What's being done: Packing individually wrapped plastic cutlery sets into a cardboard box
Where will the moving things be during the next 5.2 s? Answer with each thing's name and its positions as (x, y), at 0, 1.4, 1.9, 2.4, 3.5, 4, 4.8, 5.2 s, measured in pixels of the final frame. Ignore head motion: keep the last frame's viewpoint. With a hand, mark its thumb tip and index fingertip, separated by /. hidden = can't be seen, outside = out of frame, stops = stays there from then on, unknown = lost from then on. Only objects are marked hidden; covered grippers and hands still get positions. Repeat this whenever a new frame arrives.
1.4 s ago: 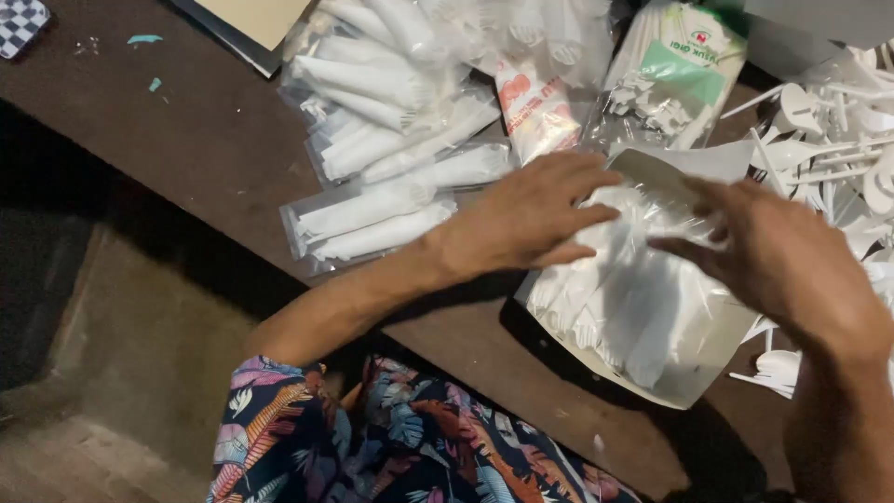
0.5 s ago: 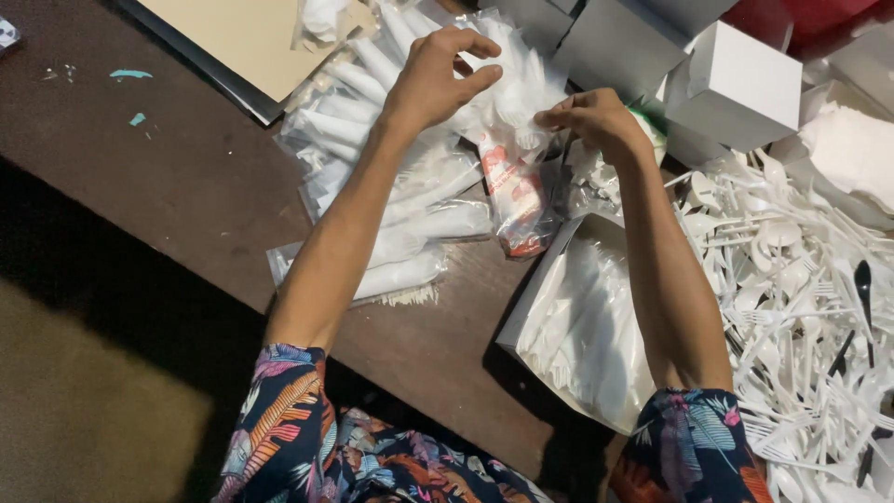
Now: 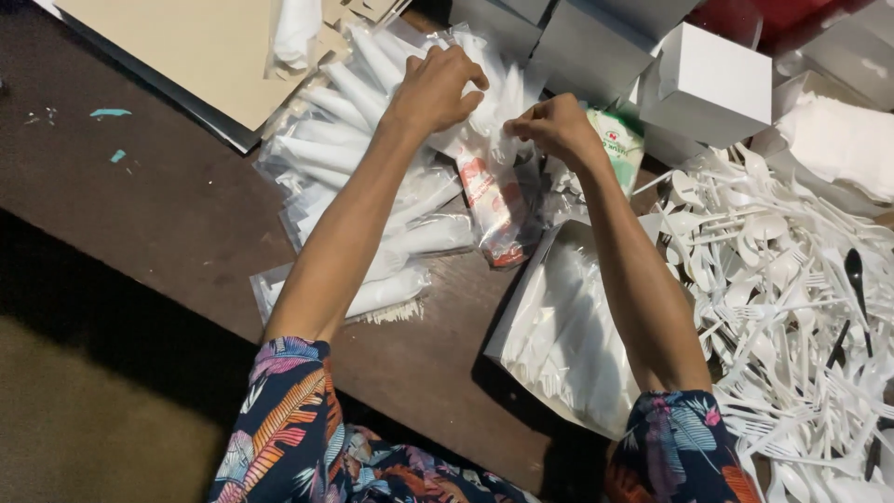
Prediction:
plastic-wrapped white cutlery set: (508, 105) (665, 221) (689, 256) (696, 270) (661, 346) (663, 344) (641, 349) (641, 349)
left hand: (474, 93)/(482, 85) (668, 255)/(635, 246) (695, 266)/(668, 260) (664, 294)/(661, 273) (686, 313)/(694, 295) (675, 303)/(701, 284) (605, 383)/(636, 308) (609, 383)/(638, 310)
right hand: (504, 125)/(519, 139) (716, 192)/(715, 180) unknown

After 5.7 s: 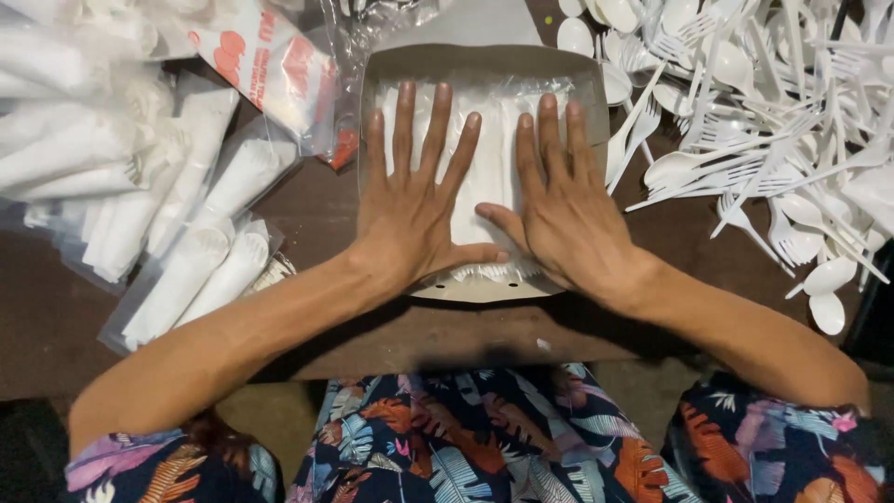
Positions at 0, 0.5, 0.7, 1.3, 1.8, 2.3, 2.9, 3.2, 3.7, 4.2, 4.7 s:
plastic-wrapped white cutlery set: hidden hidden hidden hidden hidden outside outside outside (436, 27) (415, 39) (455, 119)
left hand: (509, 260)/(478, 115) (508, 256)/(476, 109) (490, 249)/(469, 109) (490, 234)/(468, 103) (368, 49)/(364, 10) outside outside outside (391, 96)/(384, 36) outside outside
right hand: (480, 214)/(523, 114) (462, 210)/(513, 112) (449, 208)/(505, 125) (448, 212)/(502, 118) (447, 119)/(463, 45) outside outside outside outside (463, 123)/(441, 71) (445, 83)/(435, 34)

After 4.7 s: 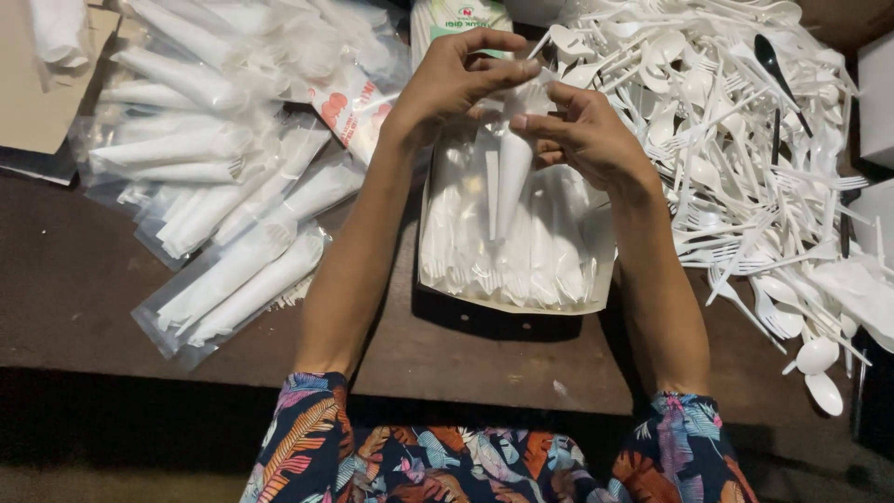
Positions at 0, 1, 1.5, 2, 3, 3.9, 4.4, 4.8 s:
plastic-wrapped white cutlery set: (514, 156) (486, 185) (460, 204) (459, 198) (448, 203) (437, 208) (437, 208) hidden
left hand: (536, 68)/(526, 52) (502, 95)/(498, 64) (471, 197)/(426, 92) (459, 235)/(430, 117) (444, 243)/(421, 131) (447, 235)/(424, 164) (443, 217)/(408, 145) (224, 69)/(208, 50)
right hand: (514, 127)/(508, 101) (507, 118)/(503, 115) (473, 135)/(467, 126) (471, 144)/(474, 154) (449, 230)/(450, 168) (455, 228)/(456, 153) (459, 202)/(447, 164) (295, 64)/(307, 59)

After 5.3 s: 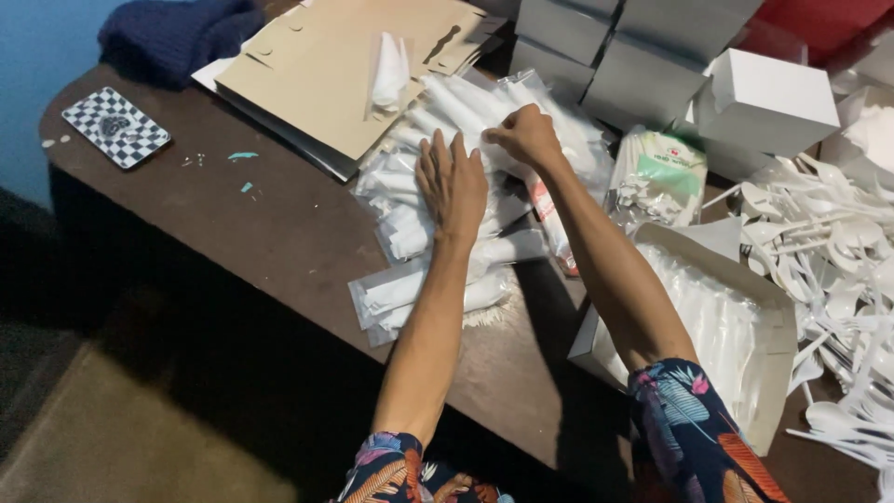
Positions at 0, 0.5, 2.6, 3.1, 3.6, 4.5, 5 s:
plastic-wrapped white cutlery set: (468, 115) (511, 119) (809, 317) (812, 307) (792, 317) (684, 307) (672, 298)
left hand: (475, 152)/(458, 134) (458, 114)/(408, 95) (758, 369)/(725, 342) (757, 311)/(735, 263) (698, 257)/(712, 237) (647, 296)/(659, 264) (658, 340)/(673, 282)
right hand: (485, 137)/(499, 136) (560, 101)/(563, 98) unknown

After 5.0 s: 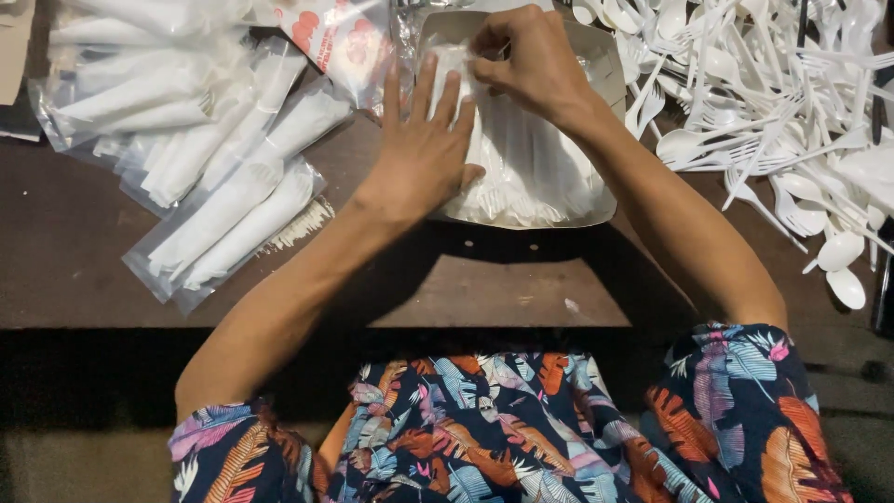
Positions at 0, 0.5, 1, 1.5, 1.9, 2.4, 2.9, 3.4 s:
left hand: (480, 168)/(471, 94) (487, 157)/(464, 83) (462, 152)/(447, 96) (250, 10)/outside outside outside (361, 75)/(302, 83) (407, 81)/(369, 98)
right hand: (472, 66)/(474, 59) (473, 149)/(461, 83) (454, 157)/(442, 84) outside outside outside outside outside

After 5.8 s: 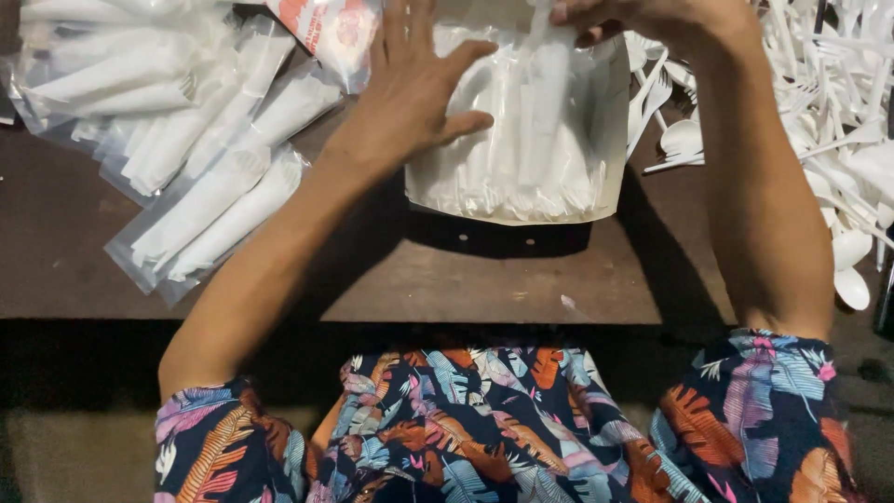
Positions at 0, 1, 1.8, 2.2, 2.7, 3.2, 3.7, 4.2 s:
plastic-wrapped white cutlery set: (546, 95) (500, 122) hidden hidden hidden hidden hidden hidden
left hand: (486, 118)/(486, 47) (524, 182)/(480, 109) (455, 164)/(469, 115) (123, 17)/outside outside (153, 15)/(112, 4) (183, 20)/(137, 19) (207, 18)/(221, 11)
right hand: (548, 21)/(551, 11) (498, 144)/(491, 73) (460, 7)/outside outside outside outside outside outside

